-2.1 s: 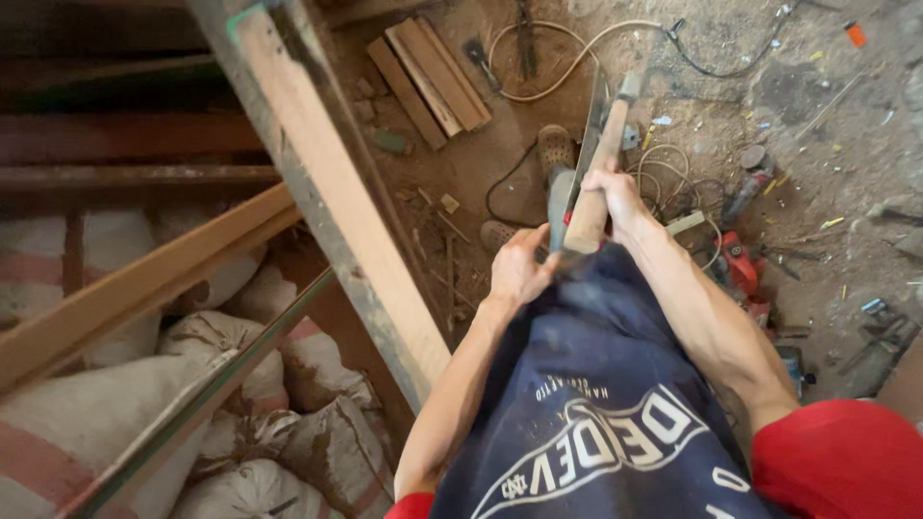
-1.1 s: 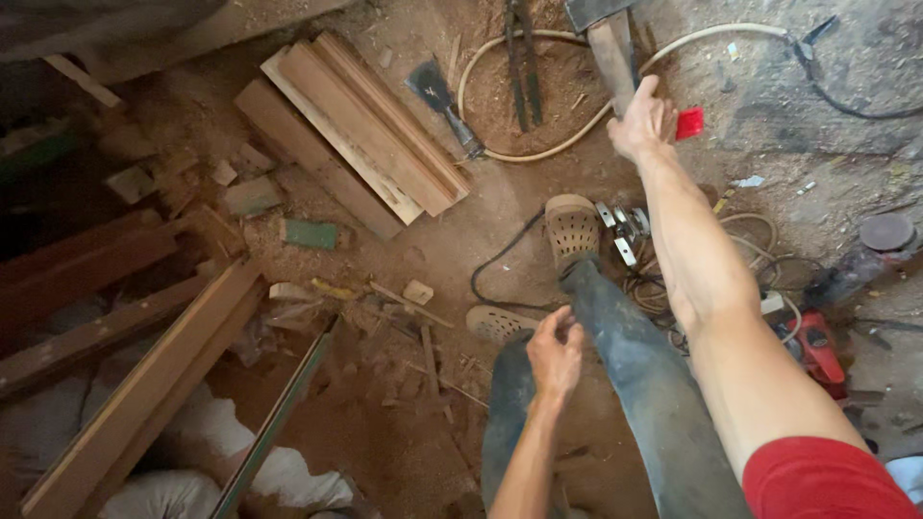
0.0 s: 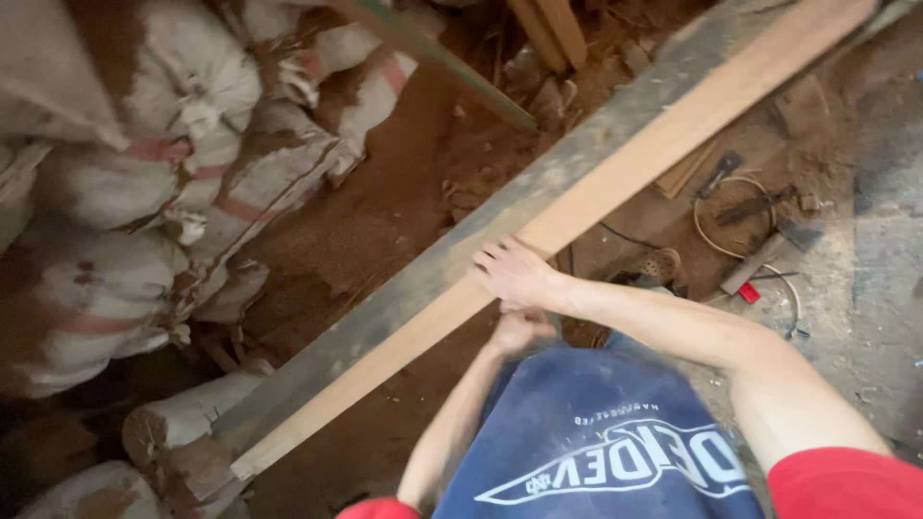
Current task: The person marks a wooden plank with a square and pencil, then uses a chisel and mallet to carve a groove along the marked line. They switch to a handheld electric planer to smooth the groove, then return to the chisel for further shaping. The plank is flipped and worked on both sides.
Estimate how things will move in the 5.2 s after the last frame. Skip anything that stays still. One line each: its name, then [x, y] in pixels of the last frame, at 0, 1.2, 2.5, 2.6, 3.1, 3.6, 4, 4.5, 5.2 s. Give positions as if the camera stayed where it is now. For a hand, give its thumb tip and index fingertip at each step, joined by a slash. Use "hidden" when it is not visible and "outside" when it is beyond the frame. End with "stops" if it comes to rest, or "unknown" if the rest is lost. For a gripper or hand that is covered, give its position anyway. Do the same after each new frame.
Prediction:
long wooden plank with green edge: [555, 231] outside [639, 159] [664, 138] [664, 138] [664, 138] [664, 138] [664, 138] [448, 286]
handheld electric trim router: [684, 310] [684, 310] [684, 310] [684, 310] [684, 310] [680, 315] [653, 359] [635, 428] [467, 452]
left hand: [538, 305]/[542, 295] [571, 292]/[530, 259] [524, 296]/[512, 260] [548, 310]/[548, 287] [616, 333]/[618, 322] [586, 296]/[583, 288] [687, 330]/[667, 320] [693, 400]/[688, 392] [417, 331]/[411, 284]
right hand: [506, 291]/[479, 267] [550, 196]/[544, 134] [598, 256]/[600, 258] [606, 268]/[606, 270] [665, 327]/[645, 324] [681, 306]/[671, 301] [619, 369]/[617, 344] [580, 415]/[604, 388] [444, 433]/[482, 416]

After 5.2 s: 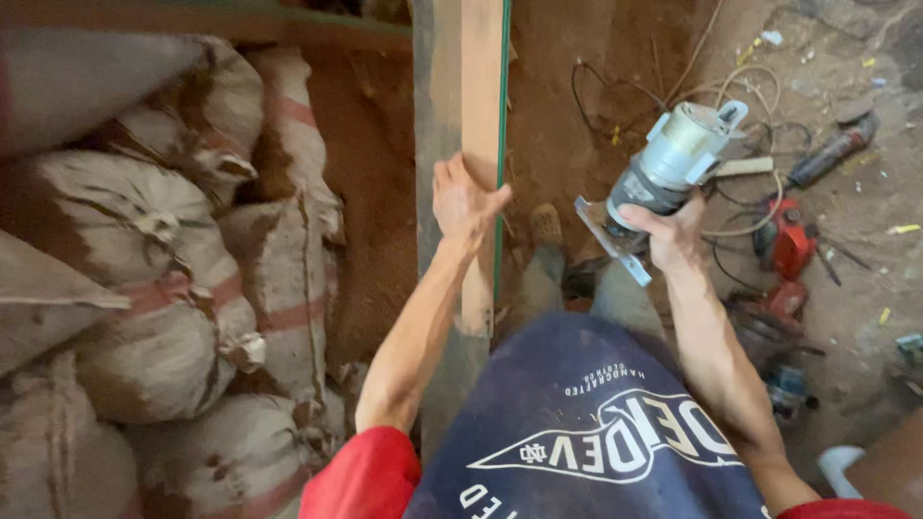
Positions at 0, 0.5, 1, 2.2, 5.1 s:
long wooden plank with green edge: [482, 72] [463, 272] stops
handheld electric trim router: [666, 170] [567, 290] [497, 341] [507, 197] [511, 234]
left hand: [507, 192]/[459, 156] [484, 170]/[461, 152] [468, 164]/[463, 148] [461, 162]/[461, 152] unknown
right hand: [625, 210]/[644, 163] [520, 318]/[563, 276] [475, 329]/[513, 320] [465, 194]/[471, 188] [472, 220]/[486, 216]

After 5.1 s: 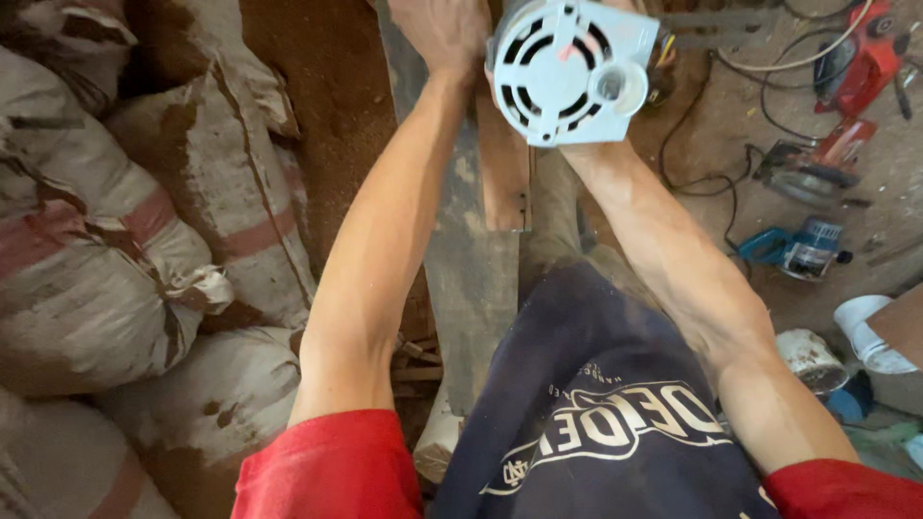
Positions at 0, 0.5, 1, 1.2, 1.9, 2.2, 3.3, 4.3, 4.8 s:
handheld electric trim router: [565, 75] [565, 38] outside outside [556, 89] outside outside outside hidden

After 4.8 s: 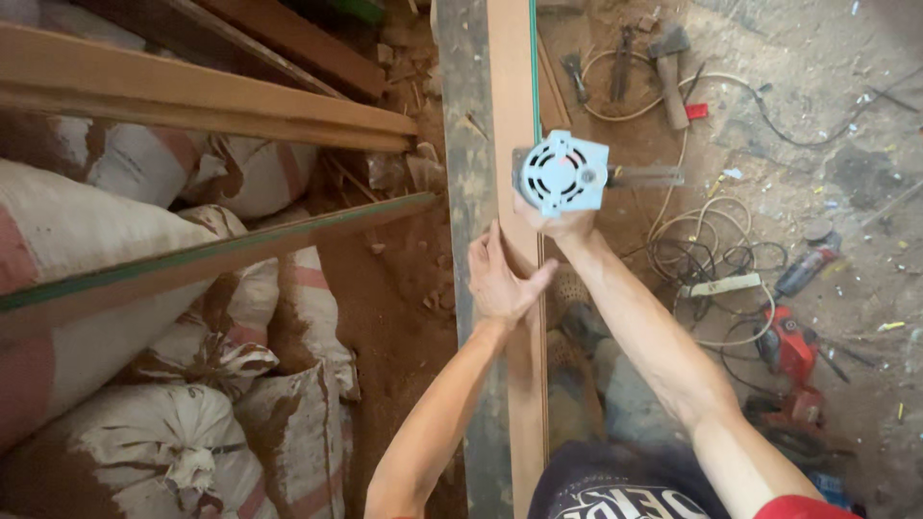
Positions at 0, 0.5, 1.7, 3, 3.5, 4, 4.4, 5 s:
handheld electric trim router: [560, 176] [566, 210] [569, 137] outside [559, 14] outside outside outside
left hand: [547, 265]/[494, 223] [551, 312]/[498, 268] [505, 165]/[499, 149] [503, 87]/[495, 78] outside outside stops
right hand: [512, 194]/[527, 165] [523, 220]/[555, 180] [519, 149]/[539, 127] [521, 4]/outside [521, 10]/outside outside outside outside

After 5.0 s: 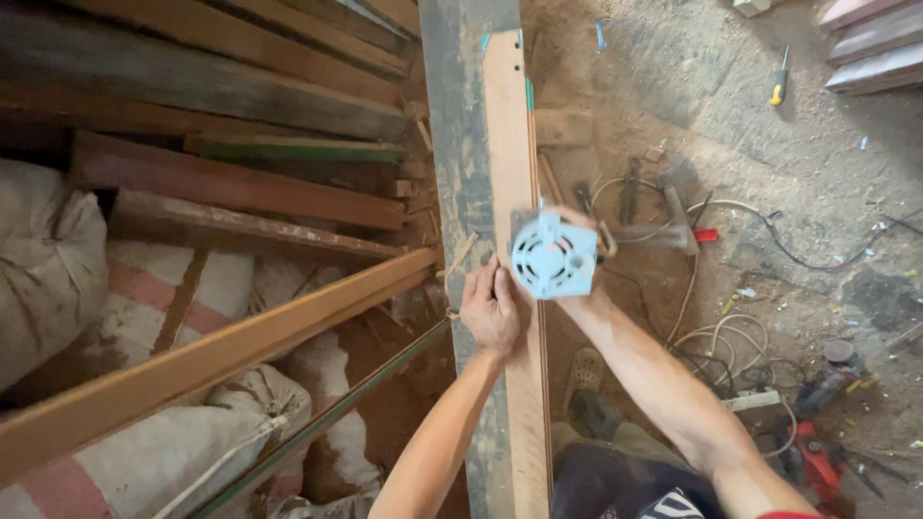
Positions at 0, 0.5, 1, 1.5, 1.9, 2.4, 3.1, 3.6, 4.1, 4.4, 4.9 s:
long wooden plank with green edge: [526, 396] [526, 396] [526, 396] [526, 396] [526, 396] [526, 396] [517, 441] [526, 490] [573, 394] [628, 403] [597, 323]
handheld electric trim router: [552, 257] [534, 45] [542, 237] [529, 26] [594, 244] [672, 450] outside outside outside outside outside
left hand: [501, 271]/[495, 255] [501, 270]/[496, 255] [500, 271]/[496, 256] [503, 268]/[496, 255] [501, 271]/[495, 258] [633, 389]/[625, 370] outside outside outside/[589, 506] [655, 486]/[625, 466] [728, 456]/[694, 439]
right hand: [497, 243]/[526, 204] [500, 83]/[537, 38] [497, 203]/[524, 163] [496, 65]/[534, 33] [545, 249]/[573, 226] [641, 482]/[664, 439] outside outside outside outside outside

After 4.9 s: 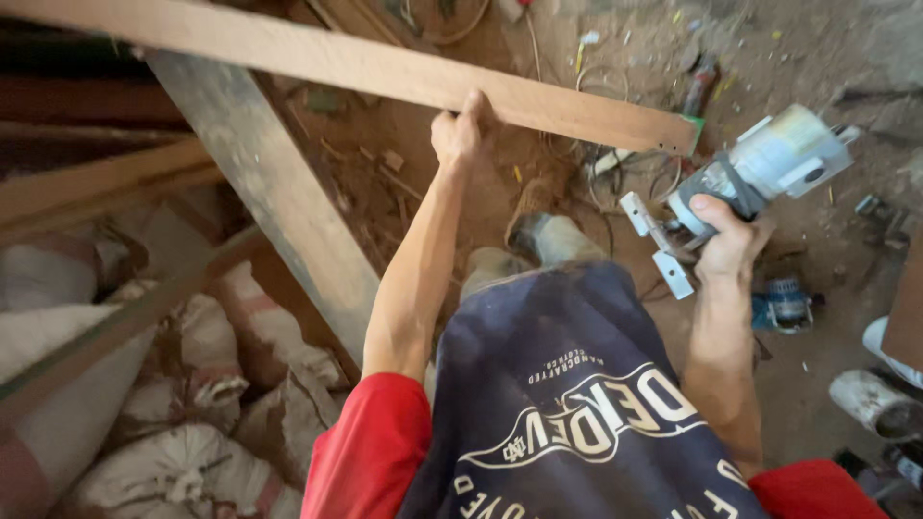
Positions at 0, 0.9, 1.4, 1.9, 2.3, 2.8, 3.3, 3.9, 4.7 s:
long wooden plank with green edge: [389, 72] [305, 13] [368, 2] outside [294, 43] [257, 133] [99, 12] [99, 12] [215, 28]
handheld electric trim router: [750, 180] [589, 9] outside outside outside outside outside outside outside
left hand: [478, 93]/[469, 110] [306, 30]/outside outside outside [333, 82]/[269, 51] [315, 179]/[264, 173] outside outside [274, 49]/[212, 38]
right hand: [706, 196]/[729, 159] [574, 3]/[572, 5] outside outside outside outside [247, 8]/outside outside outside

